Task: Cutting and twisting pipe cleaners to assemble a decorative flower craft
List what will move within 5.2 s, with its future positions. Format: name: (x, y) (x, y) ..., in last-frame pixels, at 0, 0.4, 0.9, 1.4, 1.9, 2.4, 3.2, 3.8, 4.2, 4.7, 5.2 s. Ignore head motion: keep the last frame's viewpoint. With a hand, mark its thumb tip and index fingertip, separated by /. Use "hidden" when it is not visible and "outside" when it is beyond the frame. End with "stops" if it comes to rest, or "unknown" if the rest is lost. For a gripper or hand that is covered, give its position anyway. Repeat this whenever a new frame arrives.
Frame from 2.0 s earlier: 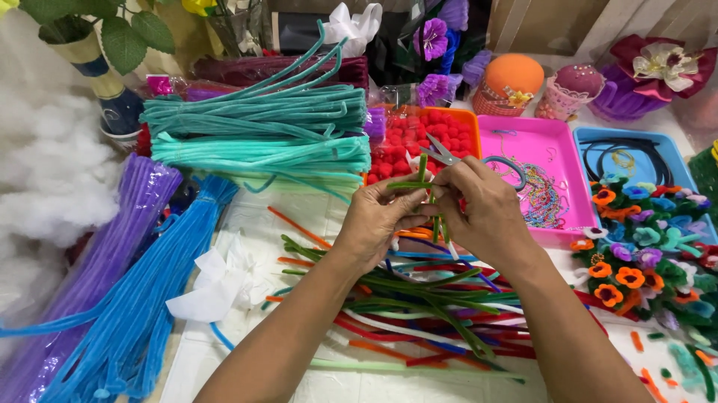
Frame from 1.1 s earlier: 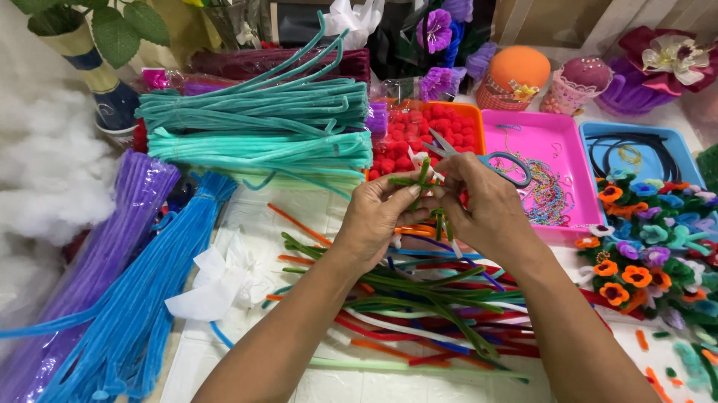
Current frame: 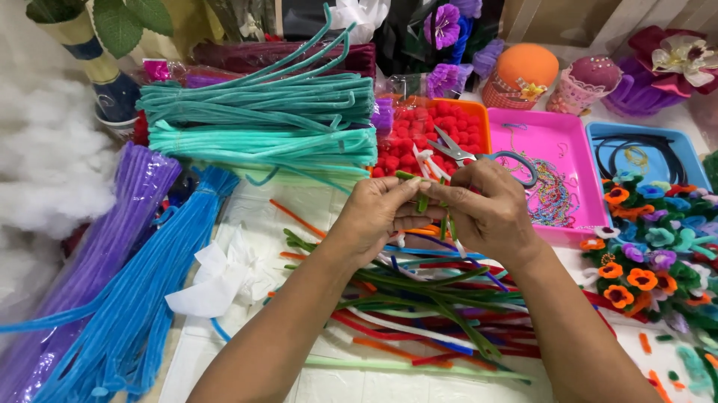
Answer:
green twisted pipe cleaner stem: (433, 199) (436, 196) (436, 198) (433, 202) (444, 213) (447, 209) (449, 204) (443, 198) (435, 193) (437, 200) (437, 202)
left hand: (422, 179)/(434, 190) (430, 188)/(436, 183) (419, 180)/(423, 180) (420, 212)/(424, 218) (436, 207)/(439, 213) (444, 197)/(468, 212) (451, 212)/(453, 210) (431, 185)/(439, 189) (424, 192)/(428, 195) (427, 207)/(434, 205) (434, 200)/(428, 197)
right hand: (455, 185)/(425, 188) (453, 187)/(432, 191) (449, 178)/(450, 185) (438, 193)/(437, 196) (444, 188)/(441, 189) (462, 180)/(454, 186) (455, 178)/(446, 188) (455, 176)/(449, 182) (439, 185)/(435, 178) (437, 195)/(439, 194) (437, 188)/(447, 200)

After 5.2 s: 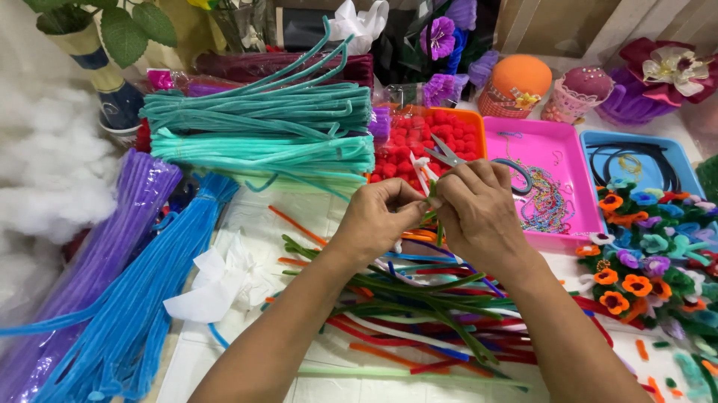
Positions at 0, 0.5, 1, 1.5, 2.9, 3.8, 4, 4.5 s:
left hand: (431, 206)/(425, 203) (432, 205)/(434, 188) (427, 203)/(430, 196) (435, 210)/(437, 207) (424, 188)/(425, 185) (423, 185)/(423, 184) (422, 184)/(421, 182) (427, 187)/(424, 186)
right hand: (434, 194)/(443, 205) (446, 204)/(447, 205) (444, 207)/(446, 208) (450, 199)/(451, 204) (436, 201)/(436, 206) (439, 195)/(436, 198) (434, 197)/(433, 200) (440, 191)/(434, 193)

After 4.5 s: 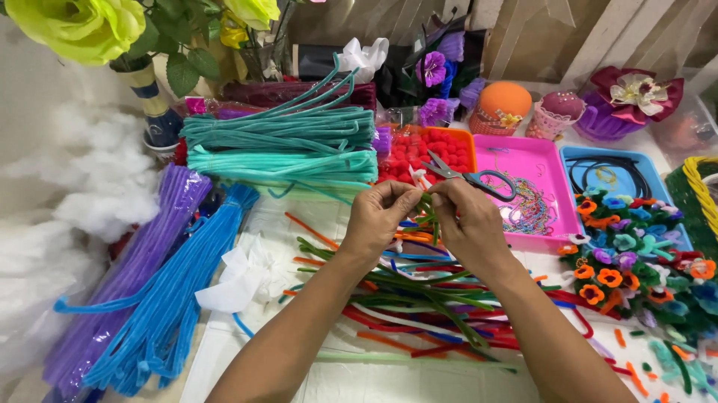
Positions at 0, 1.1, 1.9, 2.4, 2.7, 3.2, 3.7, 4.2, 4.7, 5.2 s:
left hand: (423, 192)/(421, 191) (413, 238)/(420, 226) (415, 238)/(421, 231) (410, 239)/(419, 232) (411, 235)/(420, 229) (410, 237)/(416, 233) (411, 234)/(415, 228) (417, 233)/(419, 228) (419, 237)/(423, 231) (418, 242)/(416, 235)
right hand: (434, 195)/(430, 197) (422, 248)/(424, 260) (417, 251)/(422, 273) (422, 246)/(404, 252) (421, 246)/(408, 257) (419, 247)/(419, 253) (415, 249)/(421, 257) (415, 253)/(422, 263) (421, 254)/(428, 272) (419, 251)/(423, 266)

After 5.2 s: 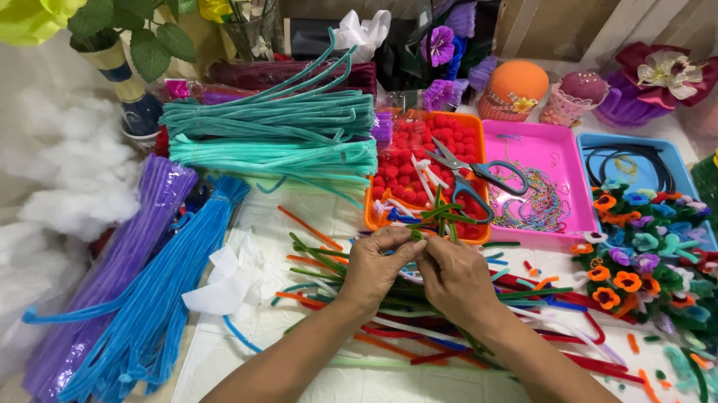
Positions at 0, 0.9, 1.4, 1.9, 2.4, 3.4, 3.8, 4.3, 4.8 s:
left hand: (421, 242)/(419, 234) (421, 267)/(435, 258) (431, 265)/(429, 264) (423, 243)/(424, 240) (424, 245)/(426, 232) (430, 243)/(426, 240) (426, 237)/(430, 231) (428, 246)/(429, 238) (400, 223)/(401, 224)
right hand: (422, 251)/(426, 268) (434, 264)/(442, 267) (437, 258)/(427, 269) (426, 250)/(407, 248) (426, 250)/(417, 251) (426, 241)/(409, 253) (428, 247)/(420, 254) (429, 251)/(422, 256) (436, 238)/(423, 235)

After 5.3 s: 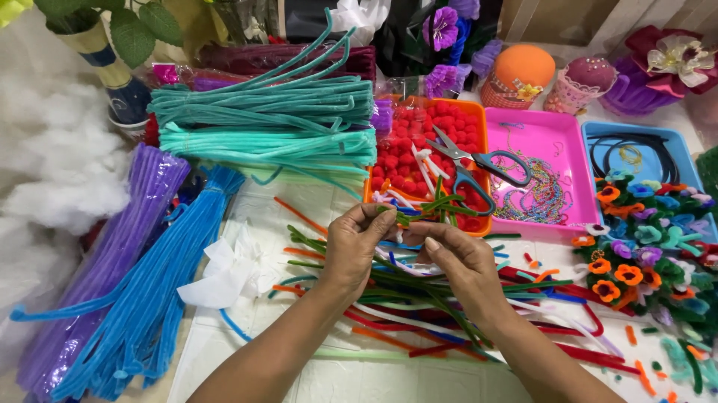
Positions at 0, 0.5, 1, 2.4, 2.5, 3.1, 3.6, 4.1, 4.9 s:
green twisted pipe cleaner stem: (429, 209) (433, 207) (441, 206) stops
left hand: (394, 210)/(393, 209) (405, 202)/(405, 204) (445, 211)/(443, 209) (437, 216)/(434, 220) (441, 216)/(439, 221) (447, 224)/(451, 219) (442, 247)/(447, 240) (434, 260)/(438, 259) (440, 263)/(439, 261)
right hand: (424, 241)/(408, 227) (440, 240)/(429, 213) (445, 230)/(441, 200) (436, 234)/(446, 215) (438, 234)/(446, 219) (446, 231)/(441, 240) (449, 231)/(444, 220) (451, 257)/(454, 258) (451, 256)/(437, 263)

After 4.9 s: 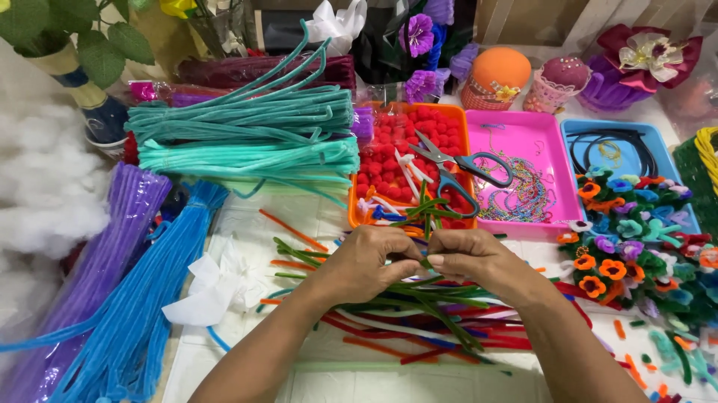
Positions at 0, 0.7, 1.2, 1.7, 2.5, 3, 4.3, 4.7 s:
green twisted pipe cleaner stem: (427, 214) (436, 210) (432, 207) (423, 203) (429, 199) (418, 202) (423, 195) (425, 196)
left hand: (425, 267)/(423, 265) (398, 225)/(405, 218) (401, 220)/(401, 207) (399, 229)/(400, 217) (408, 217)/(411, 207) (420, 228)/(419, 215) (418, 186)/(418, 187) (425, 201)/(422, 188)
right hand: (437, 259)/(423, 267) (466, 211)/(460, 221) (462, 196)/(458, 206) (431, 216)/(422, 204) (433, 202)/(428, 197) (418, 217)/(424, 215) (446, 202)/(445, 199) (446, 204)/(444, 211)

